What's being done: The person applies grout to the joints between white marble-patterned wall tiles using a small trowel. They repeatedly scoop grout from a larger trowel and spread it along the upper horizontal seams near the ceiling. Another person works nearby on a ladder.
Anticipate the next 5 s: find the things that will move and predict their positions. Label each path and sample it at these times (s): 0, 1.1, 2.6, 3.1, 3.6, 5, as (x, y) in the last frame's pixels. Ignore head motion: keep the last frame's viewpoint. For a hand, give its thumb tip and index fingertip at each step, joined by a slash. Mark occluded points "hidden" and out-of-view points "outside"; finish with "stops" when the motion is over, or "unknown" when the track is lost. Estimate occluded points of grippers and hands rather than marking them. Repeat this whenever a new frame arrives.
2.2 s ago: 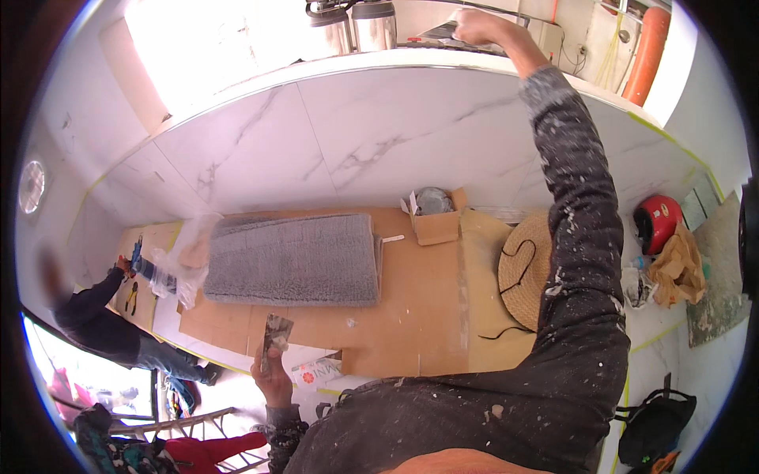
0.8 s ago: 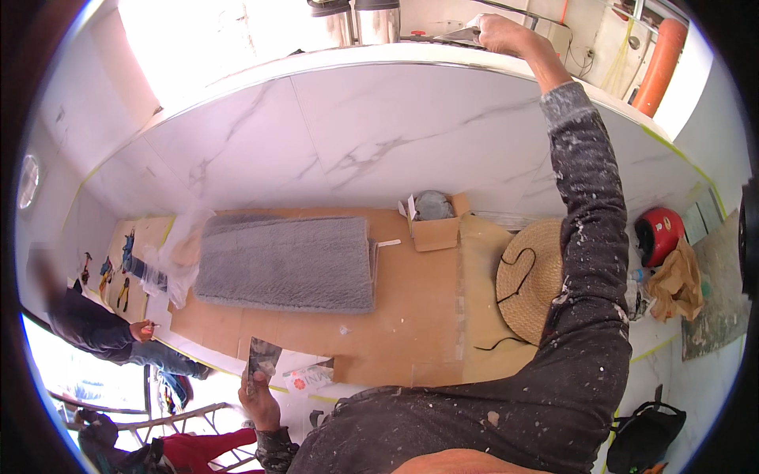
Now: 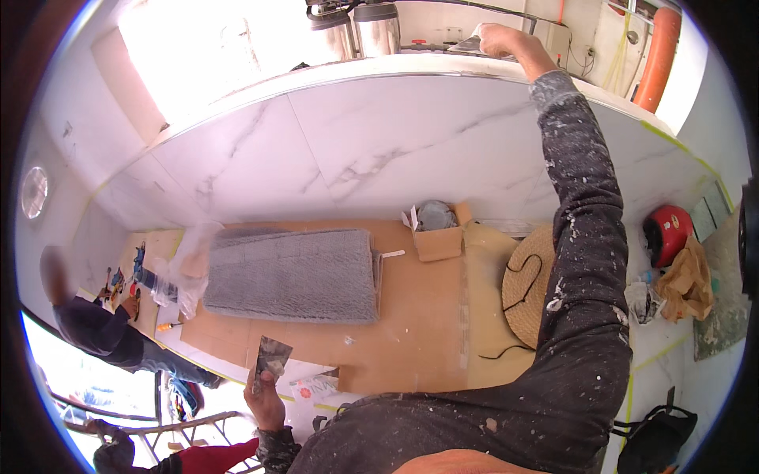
steel putty blade, plaster-stained: (470, 46) (472, 57) (433, 265) (332, 458) (458, 386) (550, 62)
steel putty blade, plaster-stained: (272, 360) (274, 367) (277, 415) (330, 402) (343, 402) (381, 345)
left hand: (263, 371)/(266, 362) (270, 376)/(272, 370) (265, 425)/(266, 413) (320, 423)/(341, 412) (325, 427)/(330, 401) (381, 353)/(375, 341)
right hand: (493, 43)/(486, 38) (495, 55)/(481, 46) (452, 278)/(426, 262) (361, 473)/(333, 469) (472, 394)/(456, 381) (569, 67)/(554, 57)

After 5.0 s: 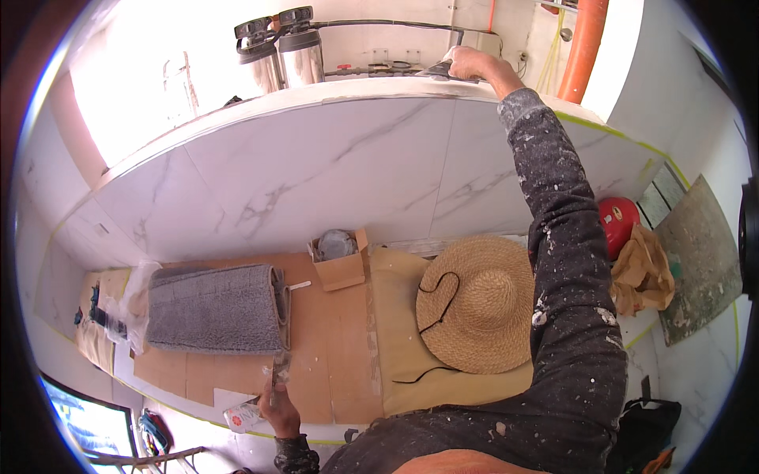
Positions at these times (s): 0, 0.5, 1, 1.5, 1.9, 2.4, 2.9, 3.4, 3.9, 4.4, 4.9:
steel putty blade, plaster-stained: (441, 69) (450, 61) (449, 85) (422, 72) (446, 79) (409, 81) (412, 66) (414, 117) (423, 379) (443, 385) (420, 341)
steel putty blade, plaster-stained: (280, 373) (284, 374) (290, 375) (287, 383) (293, 380) (288, 384) (294, 381) (307, 373) (326, 392) (377, 390) (358, 334)
left hand: (279, 382)/(274, 370) (284, 384)/(278, 371) (288, 387)/(284, 375) (287, 392)/(285, 382) (290, 392)/(286, 378) (287, 394)/(283, 381) (293, 392)/(289, 379) (299, 387)/(297, 372) (290, 392)/(305, 367) (363, 401)/(368, 393) (368, 365)/(349, 335)
right hand: (461, 69)/(447, 62) (465, 68)/(456, 61) (468, 82)/(453, 78) (445, 73)/(439, 71) (462, 76)/(444, 71) (429, 81)/(417, 79) (434, 68)/(427, 64) (428, 128)/(397, 123) (422, 386)/(389, 388) (482, 357)/(454, 351) (447, 323)/(422, 327)

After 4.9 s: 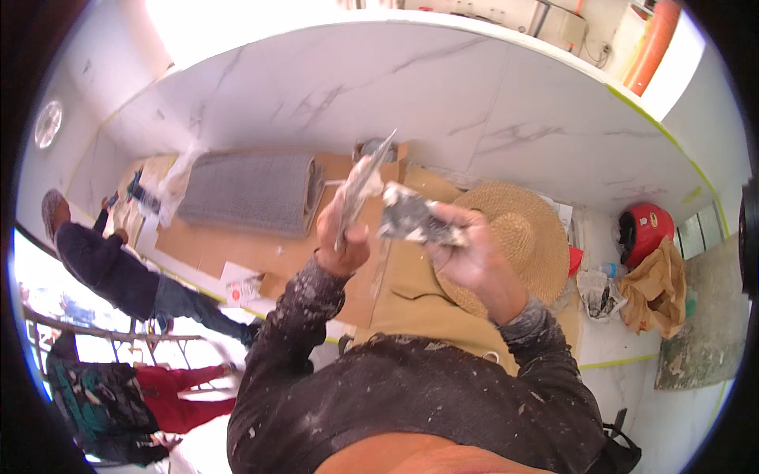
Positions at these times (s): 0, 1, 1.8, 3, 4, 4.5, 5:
steel putty blade, plaster-stained: (417, 218) (538, 42) (532, 43) (496, 19) (581, 44) (575, 61) (579, 56)
steel putty blade, plaster-stained: (363, 186) (329, 261) (334, 256) (337, 256) (346, 254) (341, 256) (340, 253)
left hand: (363, 221)/(354, 183) (325, 271)/(331, 257) (329, 267)/(335, 253) (333, 266)/(336, 253) (338, 266)/(342, 254) (334, 268)/(337, 256) (333, 264)/(334, 252)
right hand: (446, 209)/(423, 205) (556, 43)/(554, 44) (543, 43)/(541, 39) (509, 23)/(515, 21) (589, 53)/(586, 43) (583, 64)/(586, 60) (592, 63)/(592, 58)

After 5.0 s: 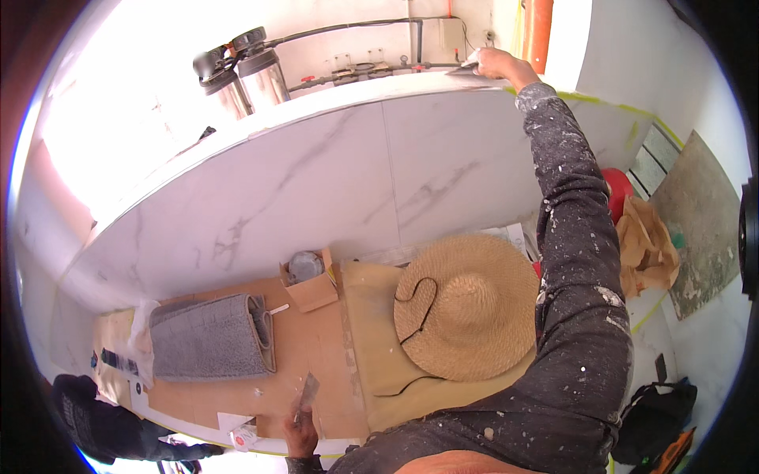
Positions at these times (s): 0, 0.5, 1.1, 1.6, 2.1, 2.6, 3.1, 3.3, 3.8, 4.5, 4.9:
steel putty blade, plaster-stained: (465, 69) (495, 62) (474, 60) (387, 79) (369, 437) (458, 411) (465, 462) (600, 338) (517, 62) (498, 64) (526, 78)
steel putty blade, plaster-stained: (307, 393) (314, 388) (312, 388) (315, 390) (313, 372) (335, 423) (419, 459) (411, 416) (365, 422) (380, 416) (370, 418)
left hand: (306, 406)/(301, 393) (311, 401)/(309, 390) (311, 400)/(309, 387) (312, 403)/(310, 390) (311, 395)/(335, 375) (309, 442)/(315, 416) (407, 460)/(418, 471) (388, 432)/(407, 423) (371, 435)/(357, 419) (389, 429)/(372, 414) (375, 430)/(362, 416)
right hand: (480, 69)/(479, 63) (516, 64)/(513, 63) (475, 59)/(474, 59) (398, 78)/(397, 76) (415, 440)/(379, 455) (471, 414)/(439, 421) (494, 447)/(469, 441) (618, 343)/(609, 319) (535, 63)/(522, 56) (517, 63)/(507, 58) (543, 73)/(527, 66)

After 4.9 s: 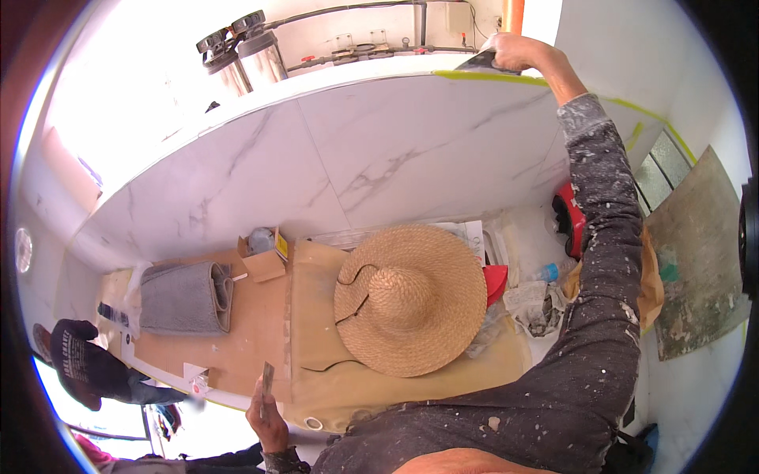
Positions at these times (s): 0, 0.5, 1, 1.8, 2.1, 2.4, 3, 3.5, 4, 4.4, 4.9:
steel putty blade, plaster-stained: (480, 60) (436, 53) (423, 47) (411, 53) (451, 34) (457, 48) (384, 386) (442, 314) (450, 306) (528, 43) (505, 47)
steel putty blade, plaster-stained: (266, 382) (271, 390) (274, 380) (273, 388) (275, 386) (280, 391) (335, 314) (292, 310) (364, 344) (321, 335) (317, 336)
left hand: (266, 393)/(261, 379) (272, 401)/(265, 385) (274, 392)/(270, 377) (276, 398)/(270, 383) (279, 398)/(272, 382) (283, 402)/(278, 386) (330, 343)/(349, 325) (265, 346)/(264, 305) (357, 357)/(364, 349) (319, 347)/(322, 328) (315, 348)/(316, 329)
right hand: (499, 54)/(484, 46) (460, 51)/(455, 49) (448, 43)/(446, 40) (436, 51)/(431, 46) (473, 40)/(470, 31) (484, 49)/(477, 50) (427, 402)/(384, 402) (481, 298)/(442, 293) (505, 278)/(474, 280) (551, 50)/(552, 49) (532, 49)/(527, 47)

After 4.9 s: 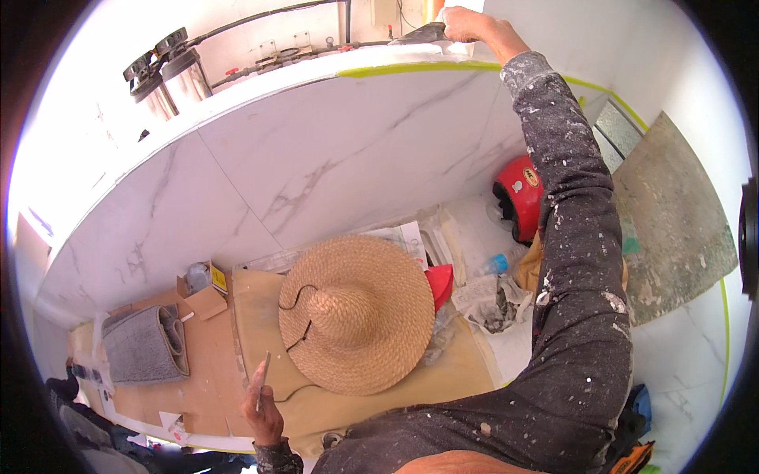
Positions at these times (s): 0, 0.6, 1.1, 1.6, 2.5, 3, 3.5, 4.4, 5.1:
steel putty blade, plaster-stained: (423, 33) (444, 54) (430, 38) (443, 47) (456, 50) (424, 35) (443, 29) (446, 59) (407, 41)
steel putty blade, plaster-stained: (263, 376) (269, 375) (270, 377) (271, 374) (275, 376) (271, 383) stops
right hand: (454, 31)/(449, 30) (472, 53)/(470, 53) (447, 37)/(456, 33) (468, 51)/(471, 51) (482, 54)/(480, 52) (450, 38)/(448, 39) (466, 37)/(468, 36) (464, 54)/(472, 50) (434, 42)/(433, 37)

